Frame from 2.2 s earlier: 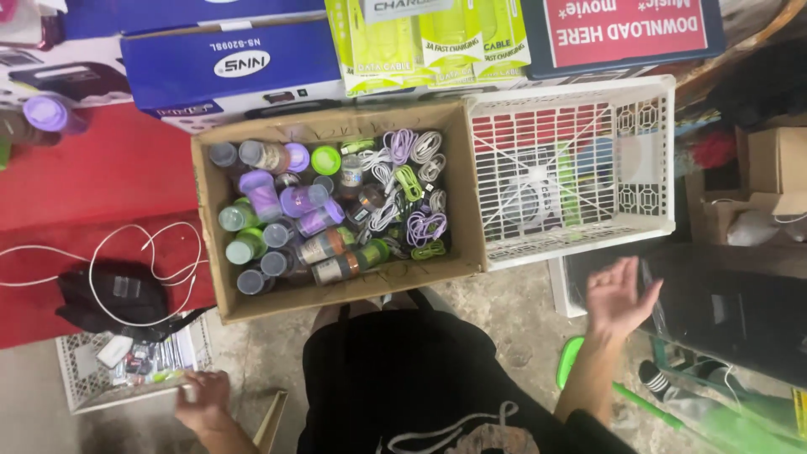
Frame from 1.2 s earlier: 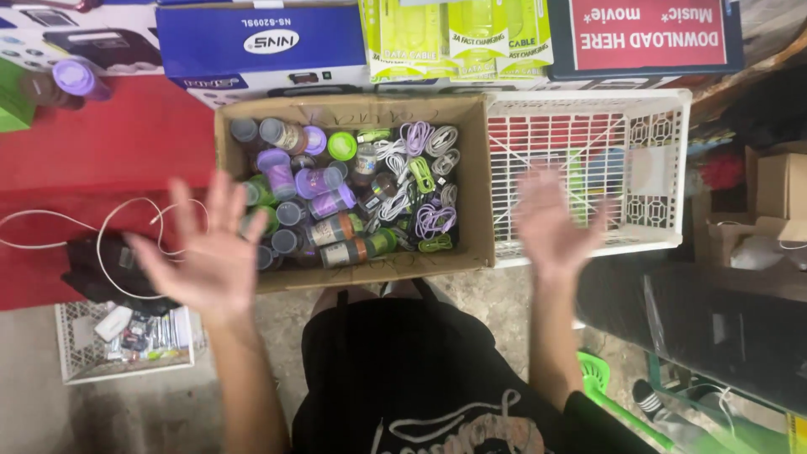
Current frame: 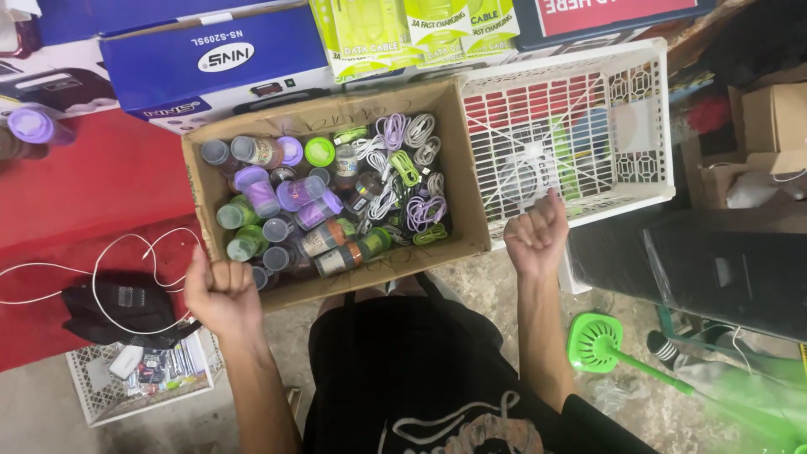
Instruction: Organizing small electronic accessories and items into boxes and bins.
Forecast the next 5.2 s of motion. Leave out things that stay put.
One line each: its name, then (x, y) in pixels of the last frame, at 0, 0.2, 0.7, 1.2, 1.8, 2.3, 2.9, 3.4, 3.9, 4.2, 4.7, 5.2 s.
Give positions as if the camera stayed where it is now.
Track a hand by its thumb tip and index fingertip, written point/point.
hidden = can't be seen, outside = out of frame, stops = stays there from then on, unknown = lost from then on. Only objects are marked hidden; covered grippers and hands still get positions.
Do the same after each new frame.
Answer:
coiled lavender charging cable: (425, 212) (425, 212) (425, 212) (425, 212) (425, 212) (425, 212) (412, 213) (405, 213) (383, 193) (361, 199) (355, 216) (371, 218)
left hand: (187, 254)/(208, 292) (202, 264)/(211, 284) (150, 345)/(170, 241) (271, 310)/(280, 321) (292, 299)/(295, 327) (300, 260)/(280, 272) (295, 256)/(275, 264) (332, 250)/(316, 261) (347, 211)/(336, 174) (322, 201)/(343, 160) (308, 192)/(337, 181) (339, 198)/(374, 206)
right hand: (558, 190)/(553, 206) (552, 194)/(556, 224) (613, 184)/(532, 139) (560, 157)/(553, 191) (499, 169)/(502, 187) (440, 197)/(437, 194) (429, 206)/(416, 187) (419, 210)/(414, 197) (398, 197)/(398, 187) (380, 211)/(373, 199) (369, 223)/(360, 220) (383, 209)/(381, 196)

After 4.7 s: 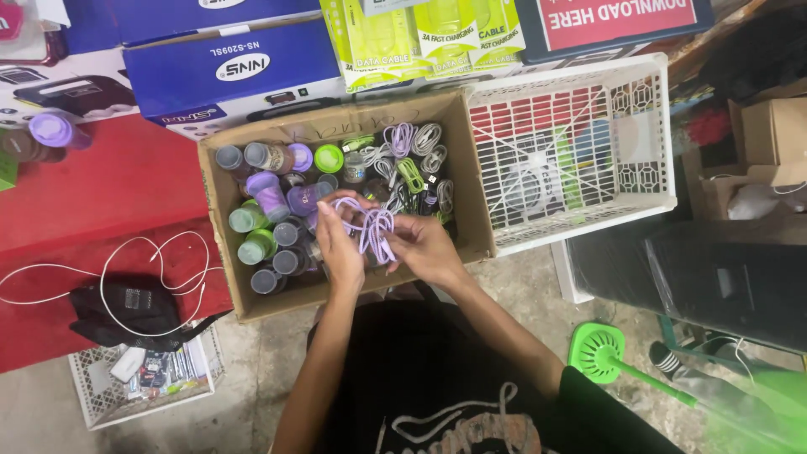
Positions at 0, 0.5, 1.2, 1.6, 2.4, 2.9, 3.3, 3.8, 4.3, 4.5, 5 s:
coiled lavender charging cable: (371, 231) (386, 233) (366, 245) (366, 247) (395, 219) (391, 209) (378, 221) (384, 230) (394, 223) (394, 218) (404, 222)
left hand: (323, 205)/(351, 194) (352, 211)/(386, 219) (331, 213)/(346, 218) (335, 200)/(347, 204) (391, 211)/(390, 210) (404, 209)/(401, 193) (360, 183)/(389, 208) (382, 197)/(393, 208) (409, 217)/(413, 206) (400, 214)/(405, 215) (396, 201)/(402, 179)
right hand: (382, 236)/(372, 233) (397, 223)/(395, 210) (374, 249)/(371, 252) (370, 256)/(365, 255) (396, 221)/(384, 219) (404, 224)/(397, 245) (386, 247)/(389, 175) (385, 260)/(377, 193) (395, 249)/(390, 192) (402, 247)/(395, 193) (410, 215)/(393, 205)

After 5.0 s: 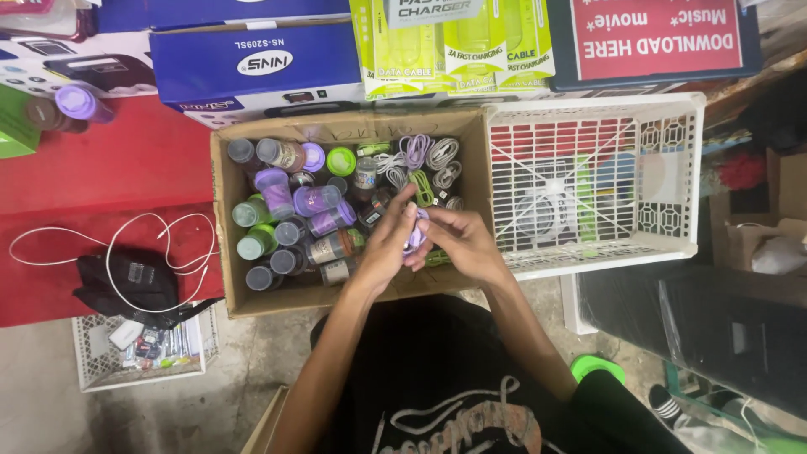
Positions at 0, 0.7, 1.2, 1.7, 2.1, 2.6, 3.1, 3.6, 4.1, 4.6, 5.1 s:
coiled lavender charging cable: (416, 233) (446, 212) (440, 226) (434, 218) (427, 220) (432, 218) (425, 216) (439, 209) (438, 213) (441, 211) (447, 215)
clear jar with purple label: (322, 199) (322, 199) (355, 192) (384, 185) (390, 227) (375, 224) (379, 226) (408, 230) (427, 270) (434, 271) (432, 257)
round purple jar lid: (304, 202) (304, 202) (358, 189) (403, 178) (395, 208) (377, 207) (380, 209) (413, 218) (445, 281) (454, 281) (448, 262)
left hand: (410, 211)/(419, 189) (420, 233)/(401, 205) (330, 211)/(344, 184) (371, 199)/(361, 189) (404, 244)/(392, 220) (396, 238)/(387, 215) (413, 230)/(395, 208) (432, 238)/(403, 212) (431, 260)/(427, 241) (427, 252)/(429, 239) (436, 244)/(428, 229)
right hand: (422, 226)/(407, 214) (450, 199)/(425, 200) (441, 215)/(423, 214) (434, 207)/(420, 206) (424, 212)/(417, 216) (447, 198)/(411, 198) (447, 193)/(413, 194) (443, 196)/(418, 193) (455, 192)/(433, 185) (462, 203)/(445, 189) (459, 192)/(454, 190)

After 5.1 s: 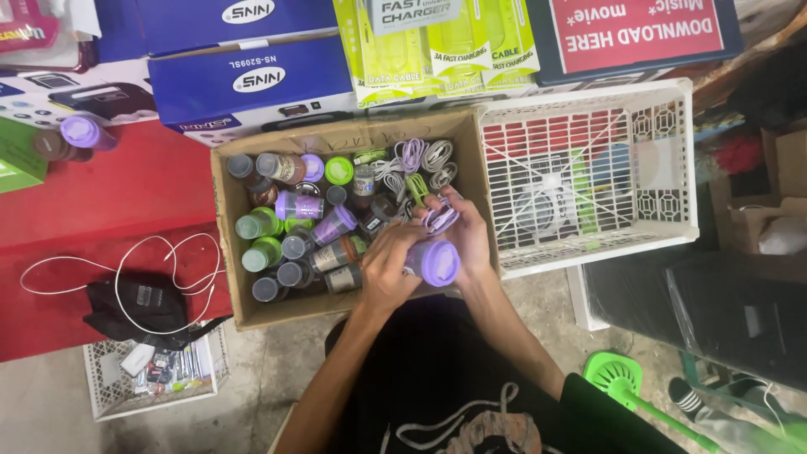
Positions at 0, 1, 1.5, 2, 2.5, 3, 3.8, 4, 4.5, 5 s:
coiled lavender charging cable: (440, 218) (437, 214) (438, 223) (410, 224) (404, 229) (408, 231) (403, 229) (419, 226) (412, 233) (441, 202)
clear jar with purple label: (425, 260) (410, 254) (368, 222) (392, 231) (390, 239) (391, 243) (391, 246) (388, 238) (388, 251) (383, 235)
round purple jar lid: (440, 264) (416, 256) (370, 206) (397, 223) (396, 226) (399, 228) (394, 231) (396, 229) (392, 222) (406, 197)
left hand: (431, 248)/(422, 233) (432, 234)/(414, 224) (399, 225)/(392, 224) (406, 235)/(391, 215) (401, 238)/(389, 227) (413, 248)/(390, 230) (418, 253)/(390, 240) (405, 243)/(387, 212) (385, 219)/(397, 227) (406, 235)/(404, 224)
right hand: (451, 195)/(446, 194) (459, 189)/(439, 199) (443, 173)/(443, 194) (383, 240)/(400, 217) (386, 234)/(404, 228) (388, 239)/(401, 226) (388, 232)/(393, 230) (398, 245)/(388, 209) (396, 237)/(411, 230) (418, 197)/(419, 220)

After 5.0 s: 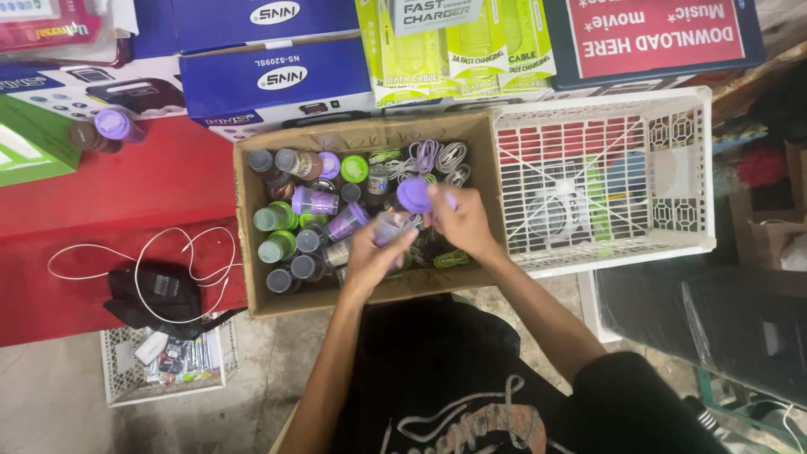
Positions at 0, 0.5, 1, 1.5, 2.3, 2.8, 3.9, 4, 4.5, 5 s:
coiled lavender charging cable: (448, 199) (408, 257) (461, 210) (404, 213) (383, 198) (397, 216) (396, 228) (400, 229) hidden hidden
clear jar with purple label: (390, 231) (371, 207) (399, 217) (397, 218) (380, 203) (397, 213) (395, 227) (400, 228) (453, 246) (513, 150)
round purple jar lid: (414, 194) (391, 235) hidden hidden (405, 217) (404, 194) (398, 210) (403, 212) (465, 238) (511, 144)
left hand: (413, 232)/(411, 221) (396, 215)/(382, 191) (422, 226)/(409, 206) (427, 225)/(404, 197) (406, 205)/(380, 180) (402, 210)/(408, 198) (384, 185)/(411, 196) (391, 186)/(412, 196) (436, 231)/(422, 186) (408, 256)/(406, 234)
right hand: (425, 194)/(425, 217) (402, 221)/(396, 247) (477, 152)/(468, 184) (412, 177)/(407, 206) (416, 221)/(403, 208) (409, 210)/(398, 183) (385, 246)/(390, 189) (386, 246)/(392, 189) (457, 263)/(459, 229) (497, 152)/(519, 135)

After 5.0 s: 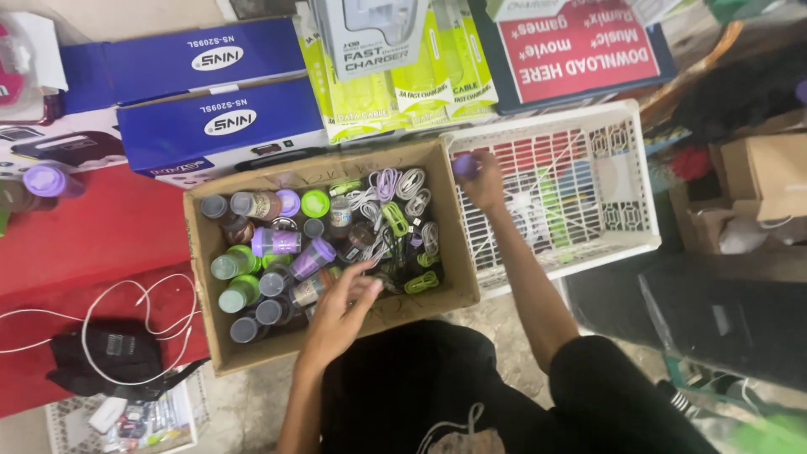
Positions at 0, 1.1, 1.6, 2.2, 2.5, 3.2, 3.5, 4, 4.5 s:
clear jar with purple label: (468, 169) (446, 154) stops
round purple jar lid: (465, 164) (445, 151) stops
purple-lidded jar with purple label: (311, 259) (307, 255) (333, 266) (365, 280) (364, 293) (362, 279) (364, 277) (363, 275) (353, 277)
left hand: (376, 287)/(372, 264) (340, 272)/(322, 250) (320, 256)/(318, 239) (371, 273)/(351, 258) (364, 278)/(360, 275) (359, 249)/(353, 258) (364, 245)/(351, 253) (362, 246)/(351, 255) (353, 249)/(341, 261)
right hand: (454, 171)/(472, 153) (474, 169)/(484, 153) (415, 239)/(413, 231) (359, 310)/(354, 289) (362, 322)/(360, 306) (374, 254)/(361, 294) (378, 256)/(365, 283) (379, 256)/(372, 294) (373, 261)/(351, 278)

